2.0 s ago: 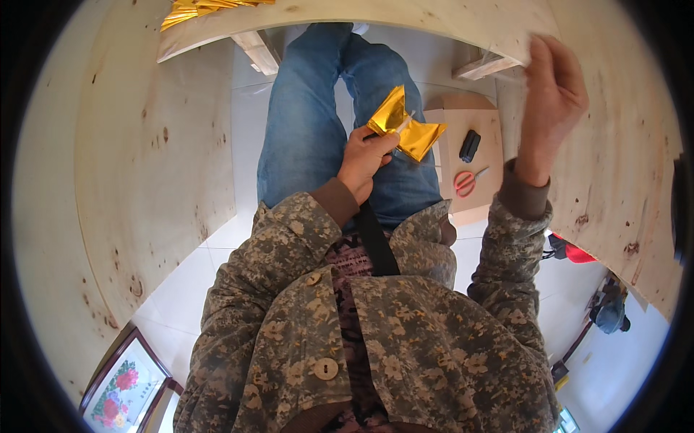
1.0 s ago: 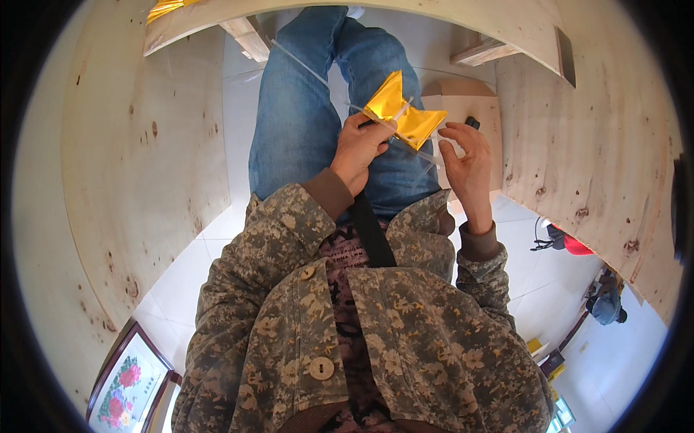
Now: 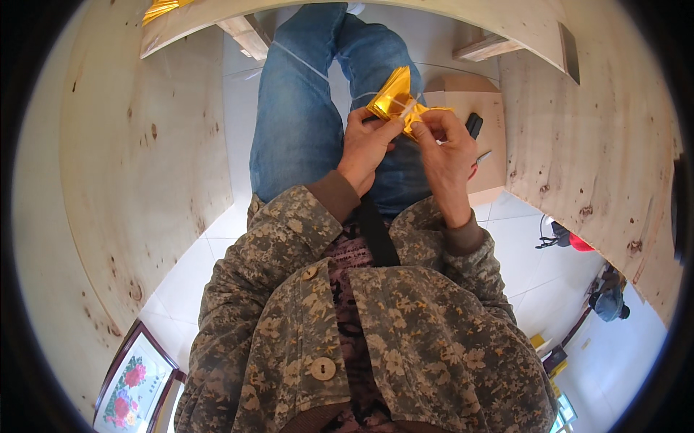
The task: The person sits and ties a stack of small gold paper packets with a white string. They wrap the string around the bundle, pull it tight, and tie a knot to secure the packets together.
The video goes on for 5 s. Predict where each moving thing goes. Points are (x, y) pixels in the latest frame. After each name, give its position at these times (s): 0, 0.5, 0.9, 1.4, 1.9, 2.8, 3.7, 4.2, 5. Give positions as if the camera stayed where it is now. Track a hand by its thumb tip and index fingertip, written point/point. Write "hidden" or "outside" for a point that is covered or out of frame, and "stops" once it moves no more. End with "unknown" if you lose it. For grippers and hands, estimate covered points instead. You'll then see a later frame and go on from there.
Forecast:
stack of gold paper packets: (407, 105) (398, 105) (393, 105) (393, 105) (394, 107) stops
white string: (403, 110) (392, 112) (386, 112) (387, 112) (390, 112) stops
left hand: (402, 118)/(378, 111) (393, 121)/(373, 117) (385, 124)/(347, 100) (369, 106)/(369, 97) (369, 98)/(368, 90) (371, 98)/(368, 94) (369, 97)/(367, 94) (366, 96)/(363, 95) (365, 103)/(356, 97)
right hand: (415, 124)/(421, 116) (402, 119)/(409, 121) (397, 120)/(405, 121) (397, 120)/(405, 121) (398, 120)/(405, 121) (404, 132)/(415, 128) (412, 132)/(423, 131) (412, 132)/(421, 130) unknown

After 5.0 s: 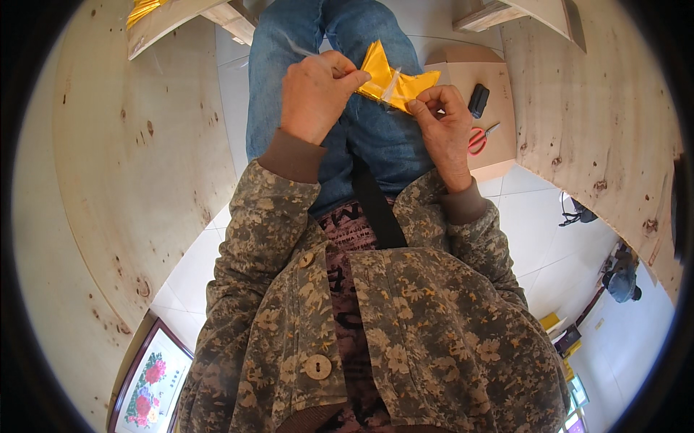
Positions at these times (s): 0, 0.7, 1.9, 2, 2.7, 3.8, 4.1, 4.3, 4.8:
left hand: (360, 76)/(351, 72) (371, 68)/(368, 64) (365, 75)/(364, 74) (365, 75)/(365, 74) (363, 71)/(363, 70) (359, 66)/(357, 60) (364, 68)/(365, 65) (363, 67)/(364, 69) (359, 70)/(363, 72)

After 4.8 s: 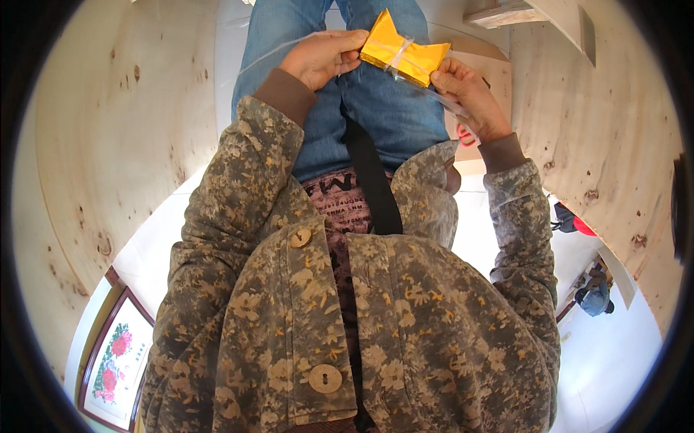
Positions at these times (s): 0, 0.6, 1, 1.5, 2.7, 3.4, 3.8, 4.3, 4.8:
stack of gold paper packets: (401, 53) (399, 54) (399, 55) (398, 57) (399, 59) (398, 60) (402, 64) (414, 68) (417, 65)
white string: (399, 56) (397, 56) (397, 58) (396, 59) (396, 61) (396, 62) (398, 65) (414, 69) (426, 66)
left hand: (365, 35)/(368, 39) (358, 38)/(359, 40) (355, 39)/(357, 41) (355, 40)/(359, 44) (356, 41)/(360, 46) (356, 41)/(358, 45) (354, 40)/(362, 43) (361, 37)/(354, 34) (384, 23)/(393, 23)
right hand: (431, 71)/(435, 74) (432, 76)/(432, 76) (431, 75)/(426, 69) (430, 78)/(421, 68) (431, 81)/(424, 72) (431, 81)/(421, 72) (433, 82)/(428, 70) (451, 95)/(456, 77) (455, 121)/(449, 93)

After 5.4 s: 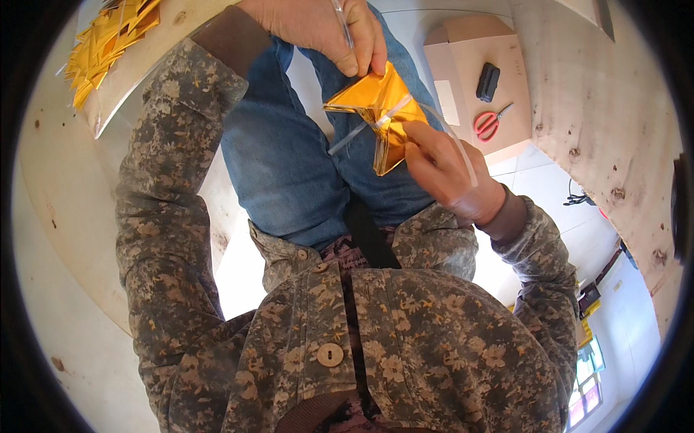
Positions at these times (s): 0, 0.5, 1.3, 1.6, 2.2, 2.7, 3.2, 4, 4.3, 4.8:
stack of gold paper packets: (382, 111) (374, 112) (386, 103) (384, 102) (381, 96) (378, 87) (375, 84) (385, 78) stops
white string: (393, 113) (383, 116) (424, 112) (414, 106) (390, 84) (399, 104) (399, 104) (399, 76) (401, 64) (400, 70)
left hand: (350, 72)/(360, 74) (353, 70)/(362, 63) (376, 58)/(371, 54) (377, 74)/(380, 67) (378, 77)/(380, 60) (390, 81)/(384, 58) (390, 82)/(384, 60) (393, 89)/(390, 76) (394, 90)/(392, 77) (392, 89)/(388, 71)
right hand: (419, 161)/(410, 149) (407, 152)/(411, 150) (400, 133)/(395, 121) (401, 126)/(388, 116) (410, 110)/(391, 94) (420, 101)/(394, 84) (412, 107)/(396, 88) (399, 55)/(390, 48) (417, 36)/(401, 23) (389, 10)/outside

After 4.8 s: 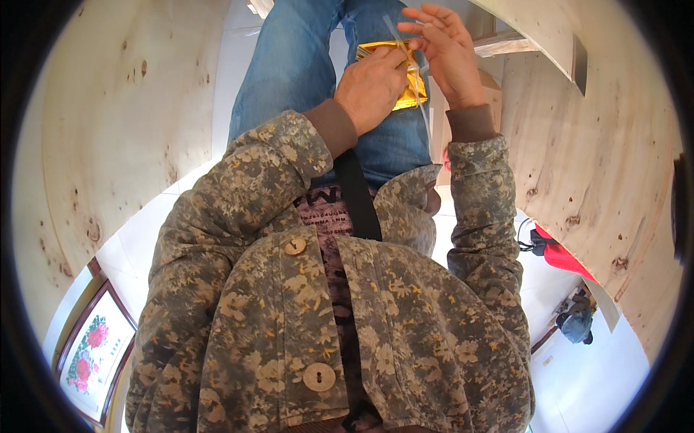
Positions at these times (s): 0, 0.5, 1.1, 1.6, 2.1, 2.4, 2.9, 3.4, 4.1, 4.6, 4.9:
white string: (413, 69) (417, 88) (415, 84) (410, 64) (407, 66) (412, 78) (412, 70) (412, 74) (409, 77) (405, 71) (403, 71)
left hand: (401, 83)/(402, 70) (402, 83)/(404, 69) (400, 86)/(412, 70) (398, 82)/(399, 70) (407, 68)/(403, 59) (411, 63)/(401, 61) (401, 61)/(396, 57) stops
right hand: (424, 23)/(420, 6) (424, 111)/(430, 100) (401, 96)/(419, 82) (414, 82)/(411, 75) (413, 82)/(413, 75) (412, 82)/(412, 78) (412, 82)/(410, 75) (412, 83)/(411, 76) (413, 87)/(412, 78) (411, 100)/(415, 85) (401, 112)/(411, 87)

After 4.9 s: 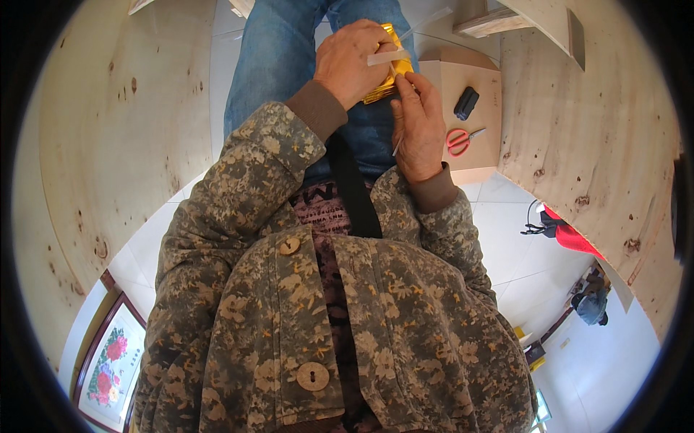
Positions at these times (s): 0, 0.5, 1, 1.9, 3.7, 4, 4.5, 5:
stack of gold paper packets: (388, 65) (390, 66) (389, 65) (387, 66) (382, 70) (381, 72) stops
white string: (391, 58) (391, 65) (392, 65) (391, 67) (384, 67) (379, 63) (378, 65) (388, 56)
right hand: (394, 101)/(401, 74) (398, 101)/(400, 80) (398, 100)/(401, 79) (396, 103)/(398, 85) (393, 112)/(394, 91) (397, 112)/(394, 94) (398, 117)/(395, 101) (403, 102)/(403, 95)

